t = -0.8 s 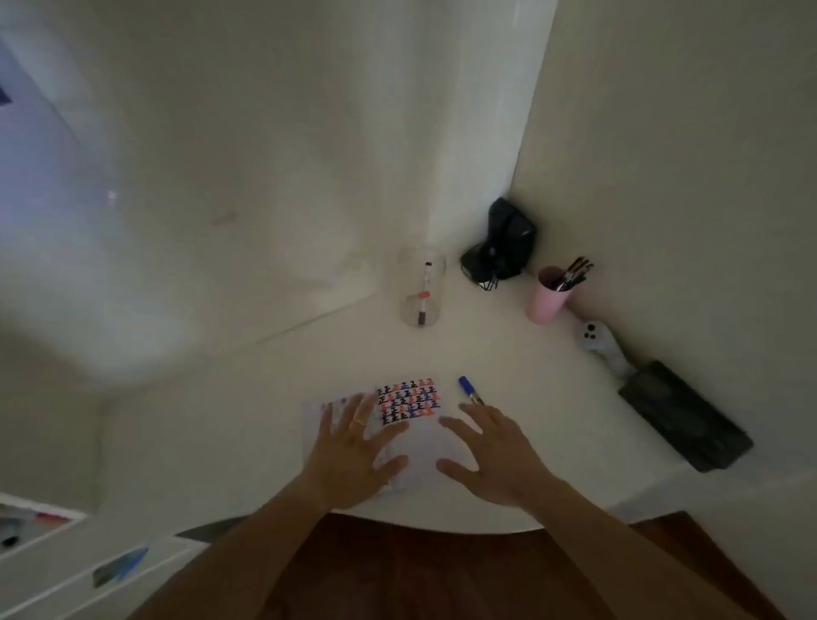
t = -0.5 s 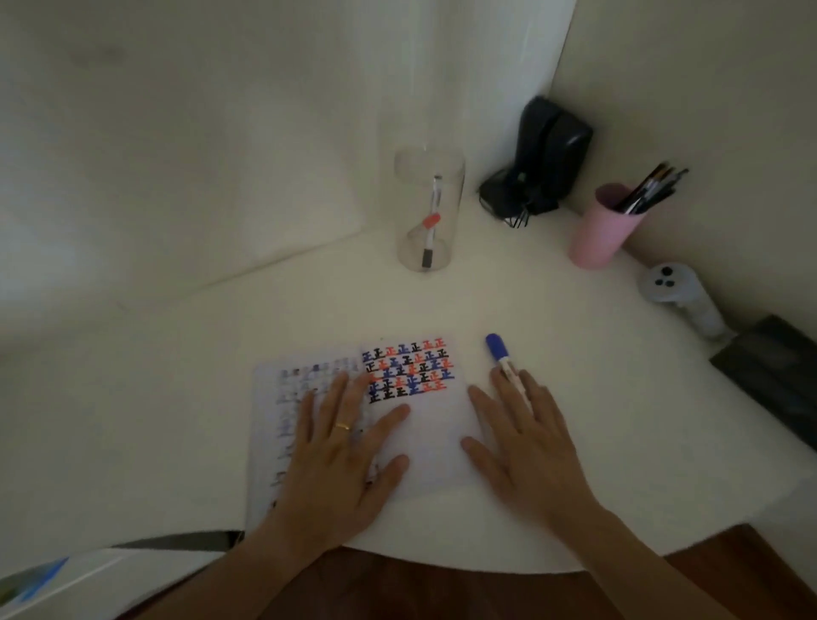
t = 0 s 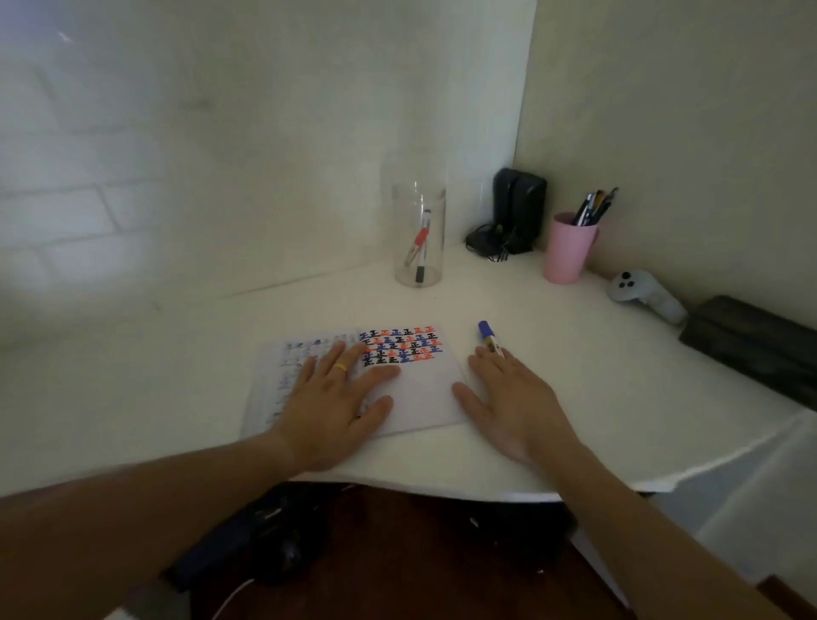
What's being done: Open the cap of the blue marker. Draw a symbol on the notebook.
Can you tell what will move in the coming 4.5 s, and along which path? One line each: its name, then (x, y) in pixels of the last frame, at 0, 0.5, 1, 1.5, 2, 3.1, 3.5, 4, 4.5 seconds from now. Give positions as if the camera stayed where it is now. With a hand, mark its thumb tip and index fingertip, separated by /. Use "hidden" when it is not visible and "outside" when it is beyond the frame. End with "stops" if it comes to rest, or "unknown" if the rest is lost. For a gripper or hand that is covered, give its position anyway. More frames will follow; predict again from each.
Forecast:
blue marker with white barrel: (494, 348) (499, 356) (461, 303) (454, 303) (462, 304) (497, 330) stops
blue marker cap: (485, 330) (495, 341) (431, 330) (424, 327) (429, 323) (400, 346) stops
left hand: (385, 396)/(390, 363) (394, 412)/(385, 372) (408, 347)/(396, 326) (414, 321)/(411, 316) (418, 310)/(402, 336) (396, 343)/(397, 338) stops
right hand: (460, 383)/(470, 364) (487, 395)/(485, 372) (458, 282)/(453, 288) (437, 287)/(430, 296) (422, 294)/(420, 309) (447, 336)/(450, 338) stops

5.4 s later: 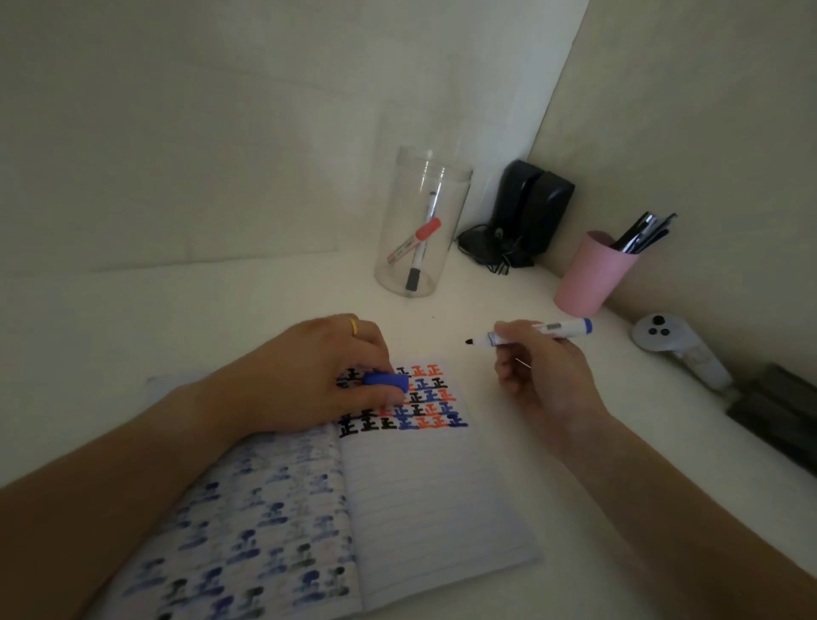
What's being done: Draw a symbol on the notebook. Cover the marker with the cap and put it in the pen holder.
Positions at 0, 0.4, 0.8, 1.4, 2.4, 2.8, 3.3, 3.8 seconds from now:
blue marker with white barrel: (532, 332) (496, 315) (486, 319) (457, 336) (433, 372) (465, 115) (423, 195) (396, 233)
blue marker cap: (387, 382) (380, 325) (380, 325) (386, 328) (432, 313) (514, 68) (450, 157) (415, 213)
left hand: (407, 395)/(391, 386) (386, 327)/(364, 353) (388, 335)/(385, 323) (399, 324)/(393, 330) (356, 317)/(365, 287) (345, 314)/(352, 284) (351, 321)/(359, 291) (362, 330)/(369, 297)
right hand: (492, 326)/(492, 334) (491, 308)/(473, 302) (483, 321)/(470, 314) (457, 334)/(439, 321) (433, 352)/(432, 291) (487, 100)/(533, 56) (459, 158)/(461, 141) (446, 234)/(448, 220)

